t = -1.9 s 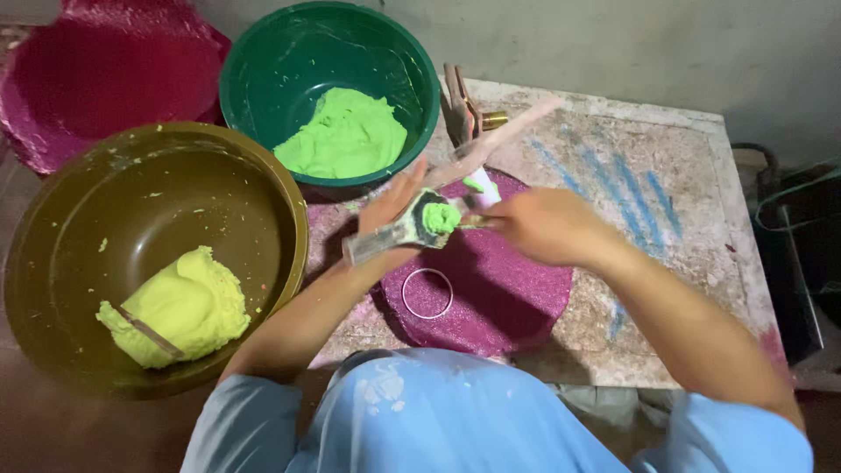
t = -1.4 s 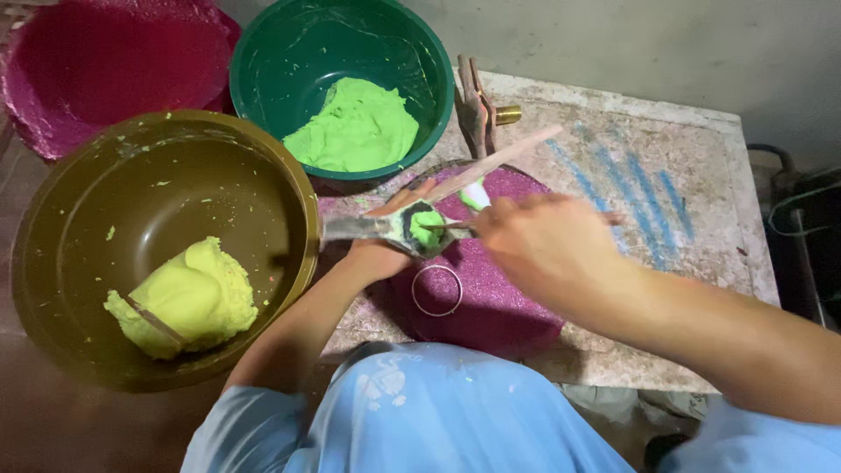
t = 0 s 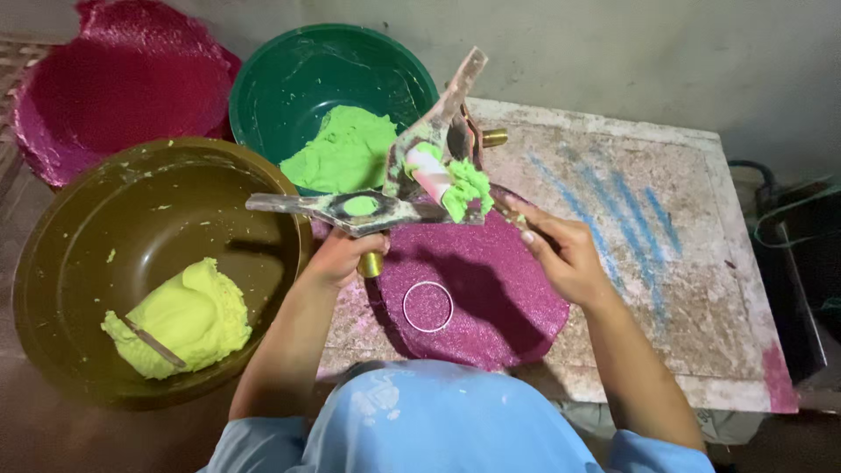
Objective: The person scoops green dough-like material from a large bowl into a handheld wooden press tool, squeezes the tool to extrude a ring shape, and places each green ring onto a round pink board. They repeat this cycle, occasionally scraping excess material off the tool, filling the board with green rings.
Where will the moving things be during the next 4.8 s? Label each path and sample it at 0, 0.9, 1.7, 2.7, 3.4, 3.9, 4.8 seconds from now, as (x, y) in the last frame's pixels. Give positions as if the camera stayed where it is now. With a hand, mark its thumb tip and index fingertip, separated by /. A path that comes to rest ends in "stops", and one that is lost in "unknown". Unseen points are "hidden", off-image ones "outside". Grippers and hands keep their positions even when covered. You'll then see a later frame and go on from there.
wooden dough press with brass barrel: (388, 200) (332, 233) (472, 334) (623, 265) (635, 315) stops
flat dough knife: (510, 212) (317, 183) stops
white plastic ring: (427, 306) (427, 306) hidden (440, 313) (383, 315) (452, 284) (457, 263)
round pink board: (473, 279) (473, 279) (473, 279) (473, 279) (481, 275) (625, 237) (629, 242)
left hand: (384, 244)/(385, 227) (352, 290)/(375, 252) (488, 345)/(496, 320) (426, 296)/(423, 289) (363, 302)/(362, 298) (437, 269)/(430, 261) (456, 248)/(457, 242)
right hand: (529, 235)/(519, 203) (417, 165)/(377, 127) (534, 352)/(503, 275) (609, 317)/(609, 293) (554, 307)/(549, 296) (670, 291)/(674, 276) (467, 260)/(463, 248)

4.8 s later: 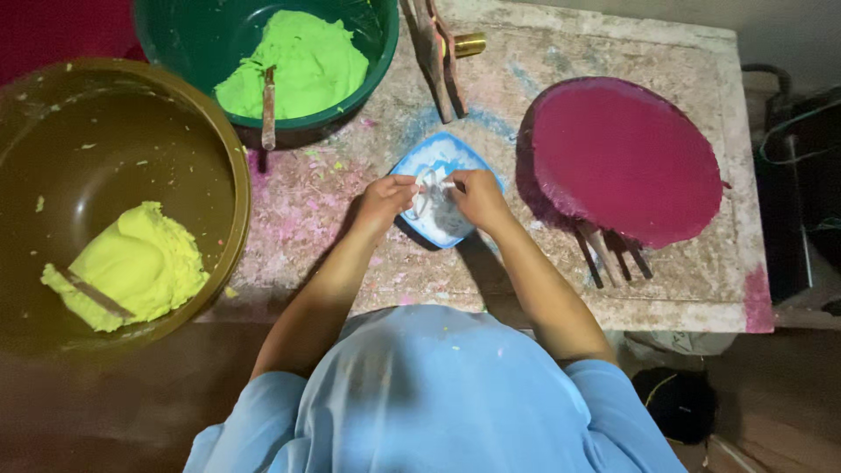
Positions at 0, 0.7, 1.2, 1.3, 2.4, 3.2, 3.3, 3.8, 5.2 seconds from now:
white plastic ring: (427, 194) (436, 192) (412, 181) (413, 175) (436, 175) (438, 163) (413, 143) (380, 170) (381, 203)
round pink board: (626, 160) (626, 160) (626, 160) (626, 160) (626, 160) (626, 160) (626, 160) (626, 160) (444, 186)
left hand: (425, 177)/(426, 170) (445, 183)/(446, 172) (415, 169)/(420, 166) (415, 168)/(420, 166) (439, 161)/(446, 157) (436, 168)/(445, 164) (428, 171)/(436, 161) (381, 199)/(387, 190) (369, 238)/(383, 226)
right hand: (438, 190)/(433, 177) (446, 170)/(440, 156) (433, 215)/(437, 208) (430, 212)/(431, 203) (439, 191)/(434, 178) (443, 195)/(435, 180) (451, 186)/(444, 171) (544, 188)/(544, 178) (448, 261)/(460, 221)

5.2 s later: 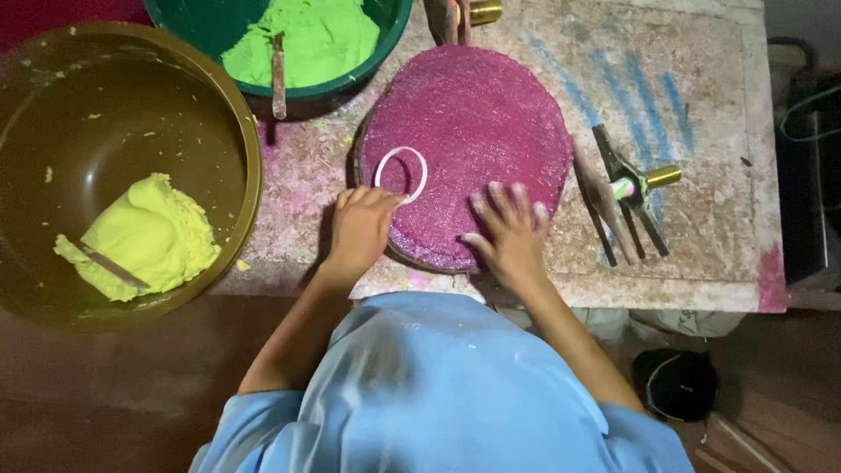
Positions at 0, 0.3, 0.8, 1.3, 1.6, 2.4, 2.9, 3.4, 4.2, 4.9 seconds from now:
wooden dough press with brass barrel: (622, 192) (622, 192) (613, 181) (432, 203) (384, 158) (353, 133) (368, 155) (535, 121) (579, 181) (369, 182)
white plastic ring: (401, 175) (411, 183) (409, 203) (409, 203) (409, 203) (409, 203) (409, 203) (414, 202) (411, 187) (397, 206)
left hand: (389, 211)/(403, 199) (399, 215)/(411, 206) (379, 210)/(354, 179) (312, 122)/(390, 79) (339, 130)/(350, 113) (314, 102)/(338, 109) (320, 129)/(342, 131) (422, 236)/(409, 155) (396, 216)/(399, 206) (298, 121)/(340, 135)
right hand: (467, 235)/(480, 194) (459, 252)/(466, 209) (601, 222)/(650, 209) (521, 221)/(494, 240) (510, 177)/(512, 205) (459, 174)/(473, 192) (469, 185)/(485, 214) (617, 164)/(557, 173) (619, 237)/(569, 219) (475, 184)/(485, 220)

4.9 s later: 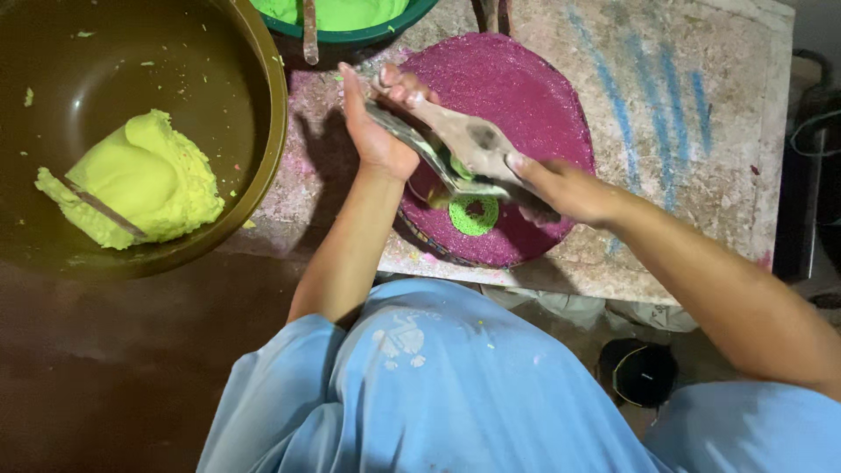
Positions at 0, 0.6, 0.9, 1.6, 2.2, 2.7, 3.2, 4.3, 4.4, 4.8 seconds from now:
wooden dough press with brass barrel: (470, 147) (461, 137) (436, 136) (611, 186) (504, 240) (376, 320) (183, 59) outside outside outside
flat dough knife: (310, 29) (310, 29) (310, 29) (310, 29) (310, 29) (310, 29) hidden outside outside outside
white plastic ring: (431, 181) (431, 181) (431, 181) (439, 171) (441, 101) stops
left hand: (340, 69)/(384, 91) (349, 70)/(380, 92) (315, 57)/(352, 87) (439, 205)/(436, 125) (517, 267)/(528, 230) (340, 296)/(358, 264) (186, 121)/(223, 119) outside outside outside
right hand: (516, 163)/(515, 201) (499, 153)/(514, 167) (473, 153)/(478, 159) (622, 231)/(576, 239) (586, 289)/(591, 242) (477, 311)/(476, 278) outside (347, 23)/(348, 19) (362, 31)/(346, 20) outside

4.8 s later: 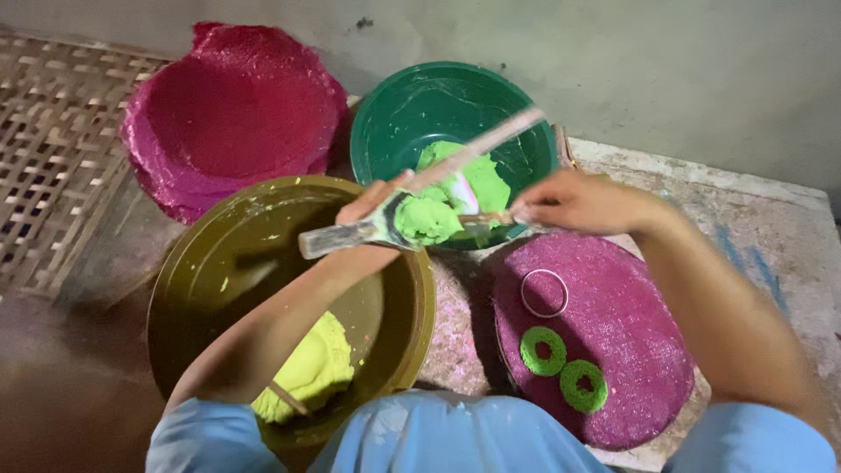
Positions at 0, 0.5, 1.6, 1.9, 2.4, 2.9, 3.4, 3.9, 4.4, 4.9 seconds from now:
wooden dough press with brass barrel: (414, 210) (348, 220) (393, 251) (337, 258) (337, 264) (294, 233) (334, 201) (305, 156) (514, 350) (599, 387)
flat dough knife: (484, 219) (428, 226) (413, 266) (408, 278) (385, 285) (374, 223) (406, 219) (472, 190) (464, 233) (464, 233)
left hand: (415, 215)/(409, 182) (368, 236)/(364, 210) (405, 265)/(398, 218) (366, 273)/(352, 229) (354, 260)/(350, 233) (323, 232)/(314, 210) (350, 208)/(339, 179) (328, 191)/(332, 186) (505, 368)/(496, 341) (558, 412)/(572, 376)
right hand: (517, 218)/(506, 223) (479, 247)/(474, 229) (447, 271)/(444, 264) (495, 287)/(477, 274) (463, 296)/(451, 281) (446, 257)/(436, 229) (432, 237)/(418, 209) (470, 186)/(452, 181) (628, 360)/(650, 279) (693, 462)/(656, 364)

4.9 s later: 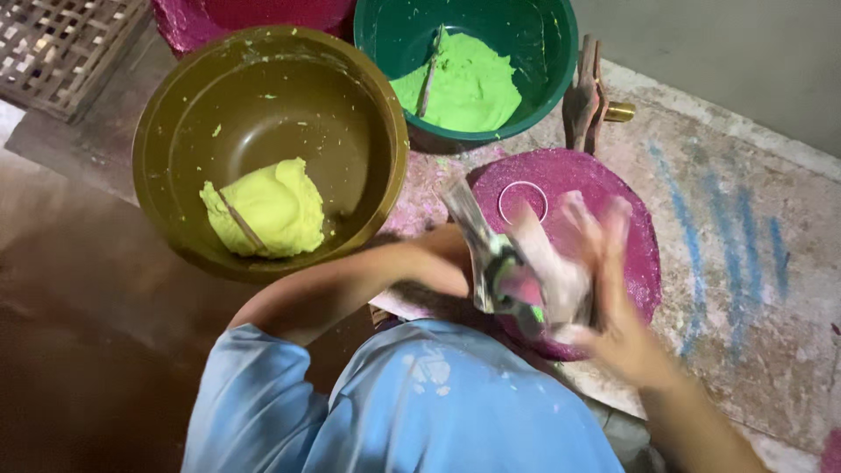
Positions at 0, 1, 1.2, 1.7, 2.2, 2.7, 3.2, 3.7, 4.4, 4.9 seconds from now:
wooden dough press with brass barrel: (526, 273) (659, 306) (660, 307) (575, 294) (555, 258) (525, 253) (509, 234) (619, 284) (690, 319) (673, 310)
white plastic ring: (523, 205) (523, 205) (523, 205) (523, 205) (523, 205) (523, 205) (523, 205) (495, 266) (515, 222) (504, 264)
left hand: (486, 297)/(510, 269) (465, 269)/(433, 237) (473, 286)/(474, 246) (488, 229)/(492, 199) (473, 173)/(487, 171) (440, 171)/(457, 181) (437, 141)/(448, 157) (501, 271)/(509, 212) (490, 222)/(464, 175) (488, 290)/(502, 282)
right hand: (582, 340)/(582, 252) (626, 391)/(631, 379) (628, 395)/(639, 372) (627, 370)/(585, 341) (617, 282)/(587, 307) (564, 272)/(565, 321) (546, 261)/(536, 276) (680, 320)/(639, 324) (720, 389)/(656, 335) (696, 377)/(632, 323)

